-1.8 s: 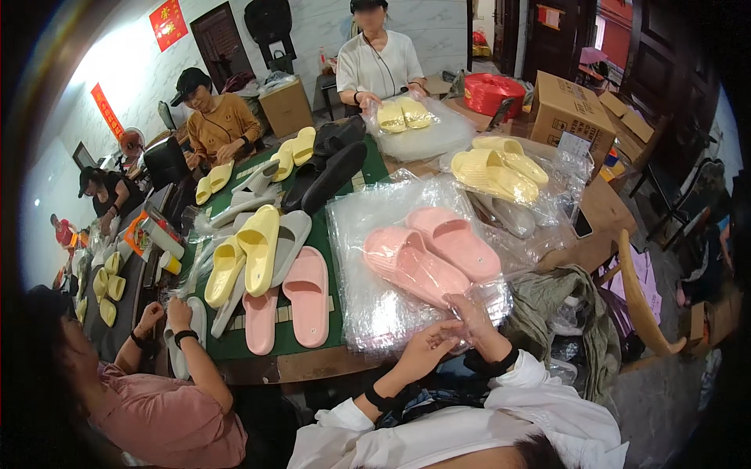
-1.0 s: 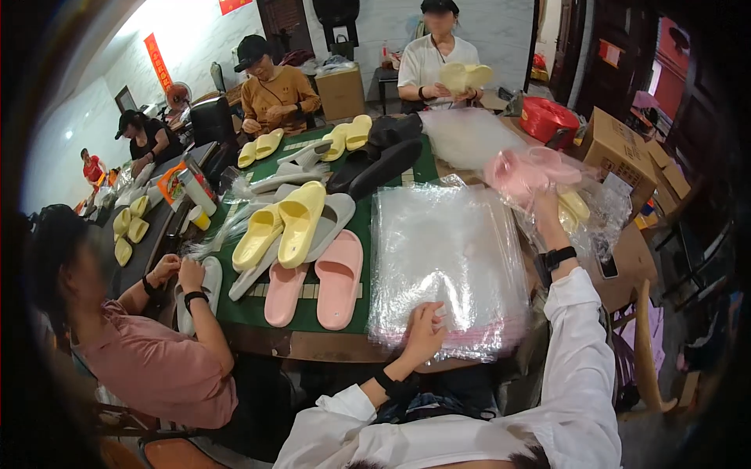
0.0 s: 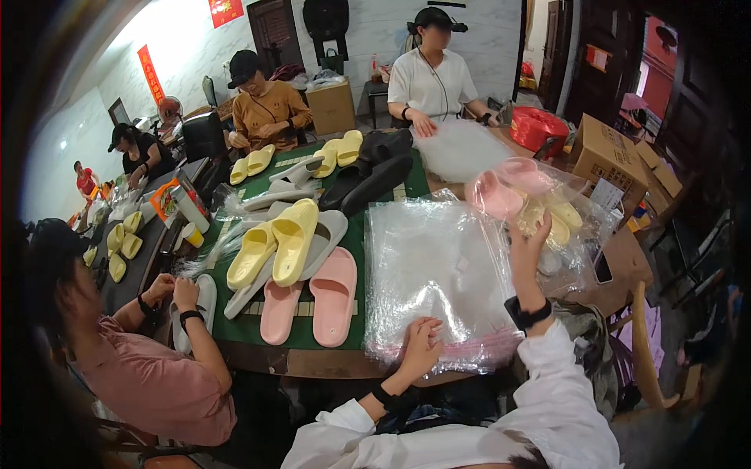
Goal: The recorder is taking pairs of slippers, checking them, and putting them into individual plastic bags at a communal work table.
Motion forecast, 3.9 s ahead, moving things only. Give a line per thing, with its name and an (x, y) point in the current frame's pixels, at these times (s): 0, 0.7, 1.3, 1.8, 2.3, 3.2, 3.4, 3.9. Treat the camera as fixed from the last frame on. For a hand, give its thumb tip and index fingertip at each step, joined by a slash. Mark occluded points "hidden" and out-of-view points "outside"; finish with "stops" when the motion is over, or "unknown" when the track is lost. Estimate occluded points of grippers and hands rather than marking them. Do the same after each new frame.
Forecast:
pair of pink slippers: (310, 300) (310, 300) (310, 300) (309, 298) (310, 295) (322, 262) (369, 228) (439, 276)
left hand: (441, 343)/(441, 322) (403, 317)/(397, 299) (364, 316)/(335, 299) (354, 323)/(325, 303) (354, 315)/(331, 301) (354, 298)/(335, 279) (393, 292)/(368, 262) (457, 320)/(448, 291)
right hand: (512, 226)/(539, 214) (426, 346)/(424, 320) (423, 350)/(423, 322) stops

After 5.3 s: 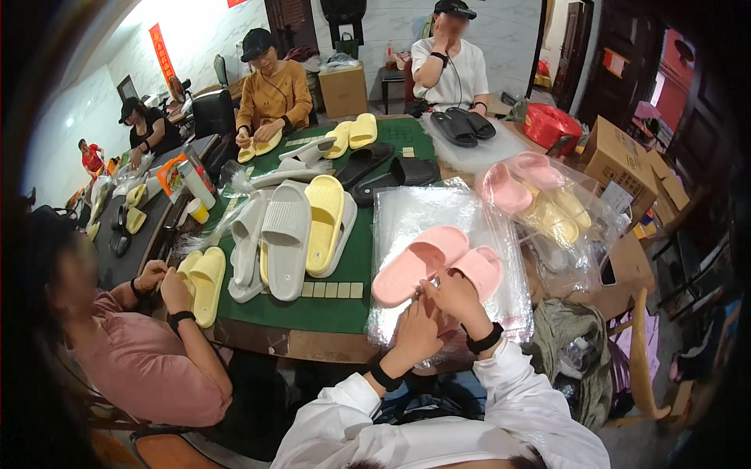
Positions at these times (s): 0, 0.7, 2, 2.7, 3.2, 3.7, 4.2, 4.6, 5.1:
pair of pink slippers: (442, 276) (439, 274) (439, 274) (439, 274) (442, 274) (440, 273) (457, 270) (447, 336) (449, 343)
left hand: (441, 337)/(439, 301) (438, 339)/(444, 309) (455, 354)/(463, 327) (430, 347)/(431, 329) (427, 346)/(425, 342) (428, 346)/(426, 341) (437, 346)/(442, 319) (452, 337)/(447, 298) (429, 318)/(425, 305)
right hand: (420, 287)/(434, 261) (514, 305)/(524, 255) unknown

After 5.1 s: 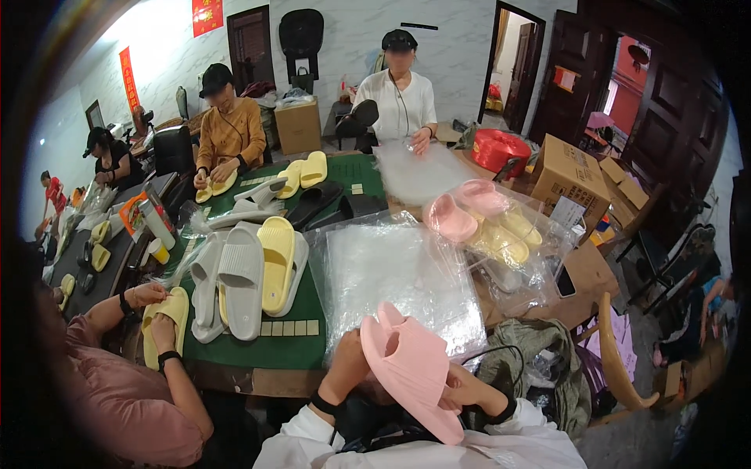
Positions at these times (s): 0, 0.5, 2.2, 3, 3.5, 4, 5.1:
pair of pink slippers: (408, 369) (395, 380) (420, 295) (405, 308) (393, 318) (385, 316) (386, 305)
clear plastic bag: (397, 295) (393, 295) (413, 287) (404, 301) (396, 304) (388, 305) (389, 303)
left hand: (386, 348)/(380, 335) (355, 321)/(356, 311) (437, 392)/(450, 363) (375, 325)/(388, 320) (353, 323)/(375, 313) (344, 324)/(366, 311) (346, 326)/(377, 317)
right hand: (429, 393)/(417, 361) (421, 405)/(402, 382) (415, 333)/(428, 318) (396, 327)/(405, 305) (420, 349)/(433, 316) (414, 375)/(410, 334) (396, 369)/(405, 366)

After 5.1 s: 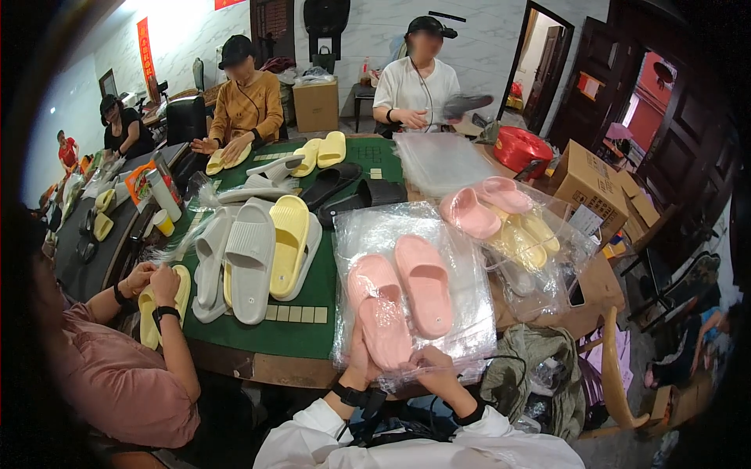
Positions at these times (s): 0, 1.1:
right hand: (404, 365)/(413, 362) (400, 372)/(397, 356)

